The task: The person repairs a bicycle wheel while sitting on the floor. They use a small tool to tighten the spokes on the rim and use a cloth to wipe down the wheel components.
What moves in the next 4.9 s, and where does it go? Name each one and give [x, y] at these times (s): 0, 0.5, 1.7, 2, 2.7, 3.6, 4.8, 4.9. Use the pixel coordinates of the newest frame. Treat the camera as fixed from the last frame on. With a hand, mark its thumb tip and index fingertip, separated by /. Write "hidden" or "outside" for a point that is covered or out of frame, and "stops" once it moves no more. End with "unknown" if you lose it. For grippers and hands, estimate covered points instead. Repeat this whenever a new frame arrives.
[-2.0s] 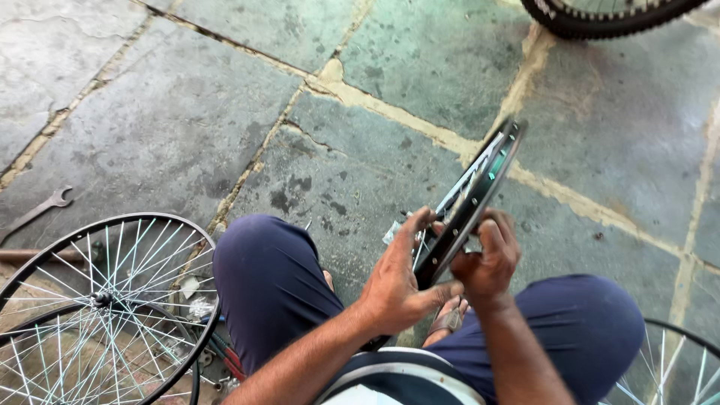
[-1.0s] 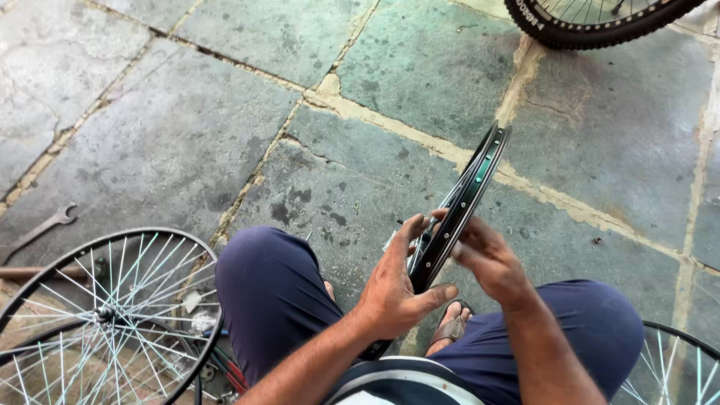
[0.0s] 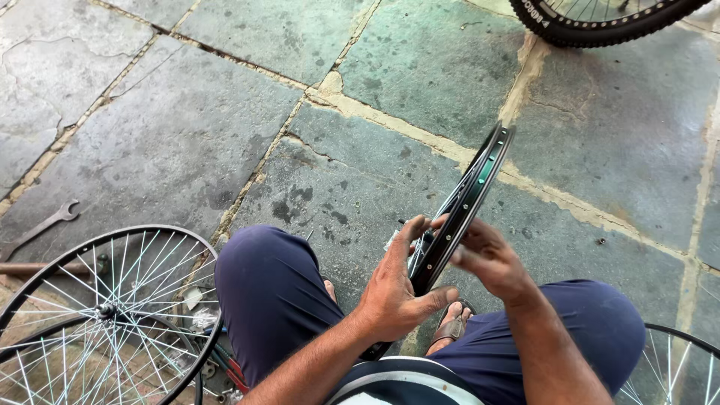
small round metal spoke key: [457, 256] [470, 254] [462, 255] [465, 251] [466, 254] hidden hidden [474, 250]
left hand: [456, 295]/[416, 216] [453, 302]/[414, 224] [458, 295]/[419, 217] [459, 297]/[419, 217] [458, 299]/[416, 218] [421, 323]/[420, 261] [457, 296]/[421, 216] [458, 300]/[426, 219]
right hand: [452, 254]/[436, 225] [448, 243]/[453, 229] [440, 241]/[463, 244] [451, 246]/[443, 235] [445, 247]/[452, 238] [490, 226]/[489, 213] [464, 256]/[471, 230] [474, 251]/[468, 230]

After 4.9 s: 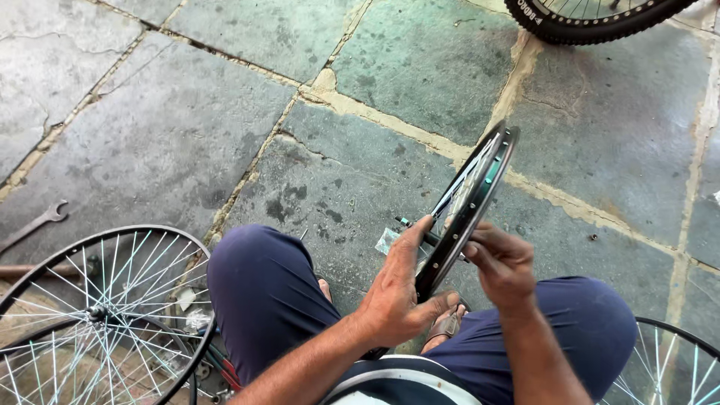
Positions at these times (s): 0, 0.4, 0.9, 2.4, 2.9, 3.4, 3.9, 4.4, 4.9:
small round metal spoke key: [468, 250] hidden hidden hidden [462, 257] [453, 255] [453, 248] [459, 251] [460, 250]
right hand: [468, 250]/[461, 230] [443, 257]/[453, 216] [427, 233]/[441, 211] [469, 247]/[455, 235] [437, 242]/[467, 252] [445, 267]/[439, 232] [451, 245]/[440, 230] [436, 247]/[456, 240] [433, 251]/[438, 228]

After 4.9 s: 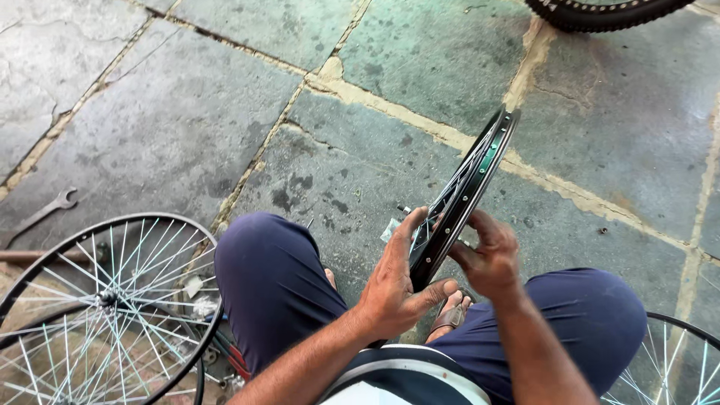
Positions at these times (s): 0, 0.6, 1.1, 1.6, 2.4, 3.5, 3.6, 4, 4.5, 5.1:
black-rimmed spoked bicycle wheel: [454, 211] [457, 212] [455, 210] [442, 212] [451, 203] [480, 174] [473, 179] [446, 190] [440, 193] [435, 198]
small round metal spoke key: [468, 239] [506, 199] [466, 221] hidden hidden hidden hidden hidden hidden hidden
left hand: [456, 288]/[415, 210] [432, 290]/[430, 231] [442, 279]/[413, 206] [435, 271]/[412, 217] [492, 243]/[471, 202] [430, 170]/[428, 169] [422, 169]/[423, 173] [408, 177]/[411, 195] [404, 181]/[406, 196] [400, 184]/[401, 199]
right hand: [440, 238]/[445, 215] [514, 215]/[518, 203] [467, 216]/[445, 199] [442, 220]/[433, 211] [472, 181]/[482, 181] [498, 171]/[488, 181] [479, 170]/[471, 183] [464, 183]/[464, 190] [461, 186]/[457, 198] [456, 190]/[455, 196]

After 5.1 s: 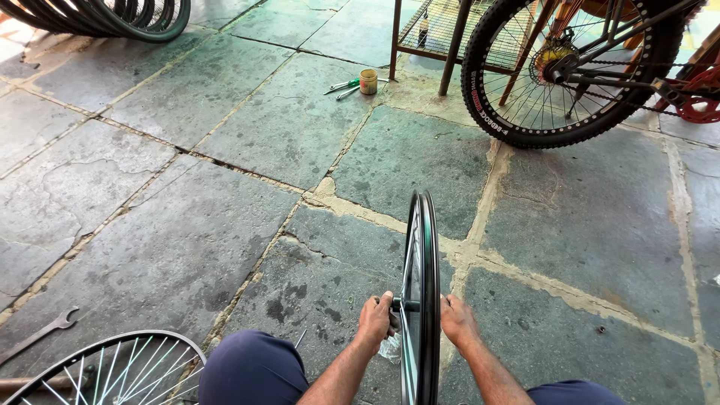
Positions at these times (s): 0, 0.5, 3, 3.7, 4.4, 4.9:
black-rimmed spoked bicycle wheel: [420, 306] [395, 266] [141, 353] stops
black-rimmed spoked bicycle wheel: outside outside [630, 368] [457, 312] [395, 364] [382, 361]
small round metal spoke key: hidden hidden hidden hidden [481, 318] [399, 328]
left hand: [388, 292]/[391, 306] [412, 286]/[388, 251] outside [327, 360]/[313, 318] [388, 373]/[379, 329] [349, 331]/[326, 298]
right hand: [442, 295]/[443, 300] [421, 292]/[434, 289] [629, 299]/[624, 288] [514, 247]/[505, 240] [478, 290]/[480, 290] [404, 326]/[401, 326]

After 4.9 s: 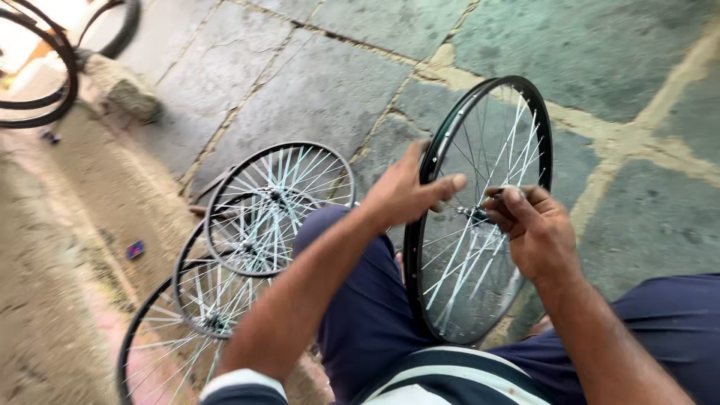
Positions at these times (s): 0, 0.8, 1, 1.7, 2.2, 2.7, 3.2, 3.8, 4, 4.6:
black-rimmed spoked bicycle wheel: [479, 214] [484, 204] [486, 204] [481, 203] [482, 202] [482, 198] [485, 195] [491, 196] stops
small round metal spoke key: [506, 197] [423, 227] [417, 229] [416, 228] [418, 224] [411, 217] [400, 217] stops
left hand: [447, 189]/[426, 157] [411, 176]/[401, 142] [429, 137]/[413, 117] [418, 138]/[404, 121] [414, 144]/[402, 127] [407, 168]/[392, 149] [419, 135]/[396, 152] stops
right hand: [513, 195]/[510, 195] [418, 242]/[425, 233] [409, 241]/[414, 230] [412, 245]/[416, 229] [413, 241]/[419, 223] [413, 231]/[413, 219] [405, 216]/[396, 216] [401, 233]/[405, 221] [398, 231]/[396, 221] [398, 240]/[396, 211]

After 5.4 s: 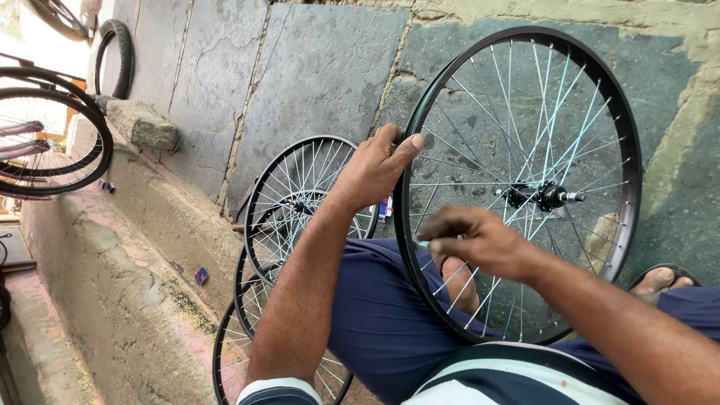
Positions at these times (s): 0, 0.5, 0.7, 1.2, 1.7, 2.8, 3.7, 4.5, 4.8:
small round metal spoke key: [425, 242] [426, 244] [424, 241] [440, 278] [426, 227] [425, 234] stops
left hand: [422, 135]/[400, 157] [421, 136]/[400, 156] [421, 135]/[402, 154] [428, 154]/[408, 118] [427, 164]/[406, 152] [429, 140]/[411, 144] [423, 162]/[404, 160] stops
right hand: [420, 257]/[417, 241] [421, 251]/[426, 232] [422, 263]/[417, 229] [440, 293]/[442, 281] [434, 244]/[426, 231] [424, 256]/[418, 222] [433, 242]/[433, 235] [428, 258]/[423, 238] [426, 255]/[428, 239]

